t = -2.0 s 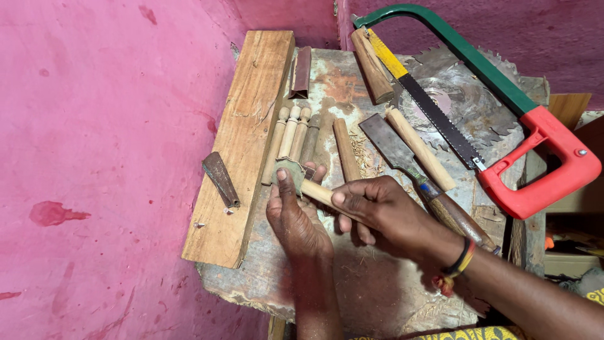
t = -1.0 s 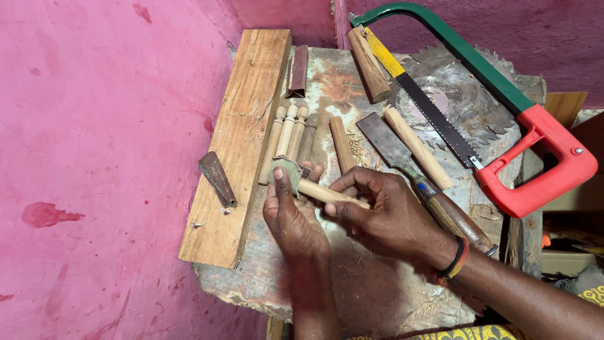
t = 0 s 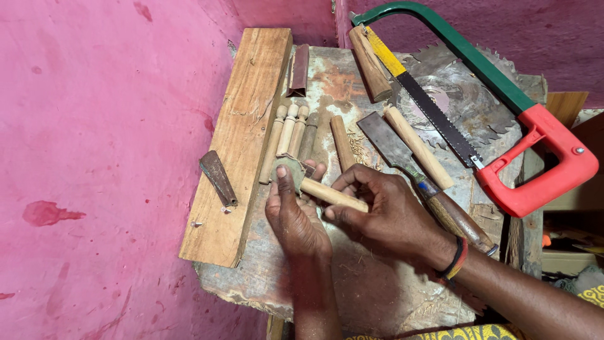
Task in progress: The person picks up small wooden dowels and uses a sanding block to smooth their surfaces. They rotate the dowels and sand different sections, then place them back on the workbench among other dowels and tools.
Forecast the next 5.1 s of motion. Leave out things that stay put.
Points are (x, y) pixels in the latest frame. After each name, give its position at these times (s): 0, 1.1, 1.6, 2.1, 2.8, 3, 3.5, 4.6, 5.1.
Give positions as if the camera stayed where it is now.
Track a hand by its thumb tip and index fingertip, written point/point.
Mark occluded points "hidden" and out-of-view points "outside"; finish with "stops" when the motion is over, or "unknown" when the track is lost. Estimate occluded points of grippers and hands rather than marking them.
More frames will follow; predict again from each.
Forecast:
small reddish-brown sandpaper piece: (291, 171) (290, 171) (295, 169) (295, 169) (293, 171) (293, 170) (293, 171) (292, 172) (302, 163)
right hand: (331, 212)/(335, 199) (329, 206)/(339, 208) (330, 207)/(337, 198) (333, 209)/(337, 202) (328, 202)/(327, 203) (332, 208)/(335, 200) (330, 212)/(335, 197) (333, 202)/(337, 203) (334, 205)/(333, 187)

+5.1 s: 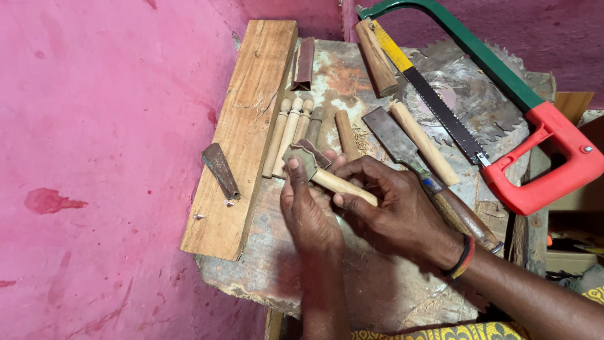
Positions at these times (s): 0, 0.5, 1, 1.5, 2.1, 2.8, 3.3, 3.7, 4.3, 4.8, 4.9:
plain pale wooden dowel: (337, 184) (336, 180) (337, 175) (331, 197) (331, 194) (344, 194) (344, 191) (348, 191) stops
small reddish-brown sandpaper piece: (305, 158) (314, 159) (320, 163) (317, 163) (359, 146) (379, 144) (373, 158) (378, 157) (378, 162) (372, 155) (368, 156)
left hand: (290, 165)/(305, 150) (293, 164)/(295, 145) (293, 174)/(301, 150) (306, 159)/(302, 153) (316, 158)/(328, 150) (327, 161)/(344, 155) (328, 160)/(337, 142) (336, 158)/(340, 139) (342, 158)/(346, 139) (337, 159)/(340, 143) (338, 159)/(342, 143)
right hand: (337, 201)/(336, 183) (341, 192)/(333, 173) (340, 192)/(337, 162) (353, 171)/(357, 154) (367, 155)/(359, 154) (375, 147)/(362, 150) (358, 162)/(356, 176) (360, 160)/(355, 171) (365, 164)/(350, 155) (358, 161)/(365, 134) (357, 161)/(358, 149)

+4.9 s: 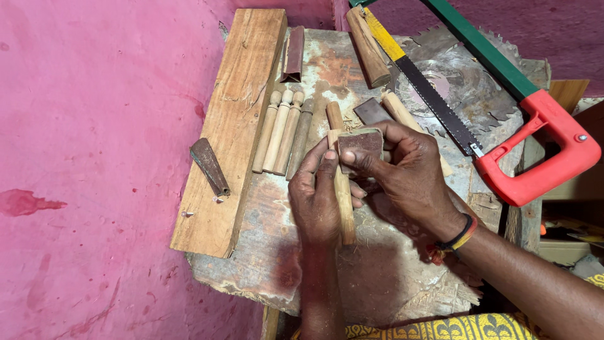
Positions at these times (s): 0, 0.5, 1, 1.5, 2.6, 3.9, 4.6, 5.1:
small reddish-brown sandpaper piece: (361, 148) (343, 155) (349, 146) (339, 150) (341, 143) (342, 143) (337, 149) (342, 142)
left hand: (330, 152)/(334, 136) (330, 159)/(330, 137) (344, 161)/(344, 131) (323, 157)/(330, 134) (319, 158)/(335, 140) (322, 159)/(341, 148) stops
right hand: (349, 154)/(350, 142) (347, 163)/(332, 149) (351, 157)/(337, 131) (354, 163)/(331, 132) (354, 164)/(331, 136) (359, 159)/(333, 134) (352, 164)/(323, 141) (353, 159)/(330, 136)

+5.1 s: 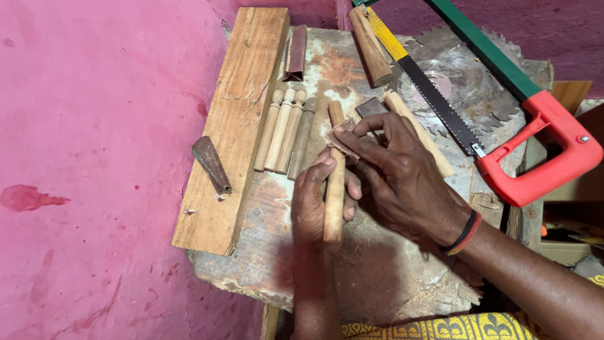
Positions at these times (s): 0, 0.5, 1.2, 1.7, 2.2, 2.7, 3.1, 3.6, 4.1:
small reddish-brown sandpaper piece: (343, 142) (335, 152) (340, 149) (336, 152) (339, 147) (336, 152) (339, 148) (337, 151) (341, 146)
left hand: (323, 162)/(344, 151) (317, 159)/(337, 156) (322, 160)/(341, 154) (322, 161)/(337, 165) (323, 160)/(338, 160) (320, 161)/(340, 159) (326, 159)/(339, 151) (328, 159)/(342, 155) (326, 159)/(342, 156)
right hand: (355, 158)/(331, 135) (354, 170)/(326, 144) (351, 164)/(332, 141) (354, 168)/(327, 142) (352, 161)/(331, 137) (347, 165)/(331, 144) (348, 163)/(332, 139) (346, 168)/(332, 144) (351, 161)/(337, 138)

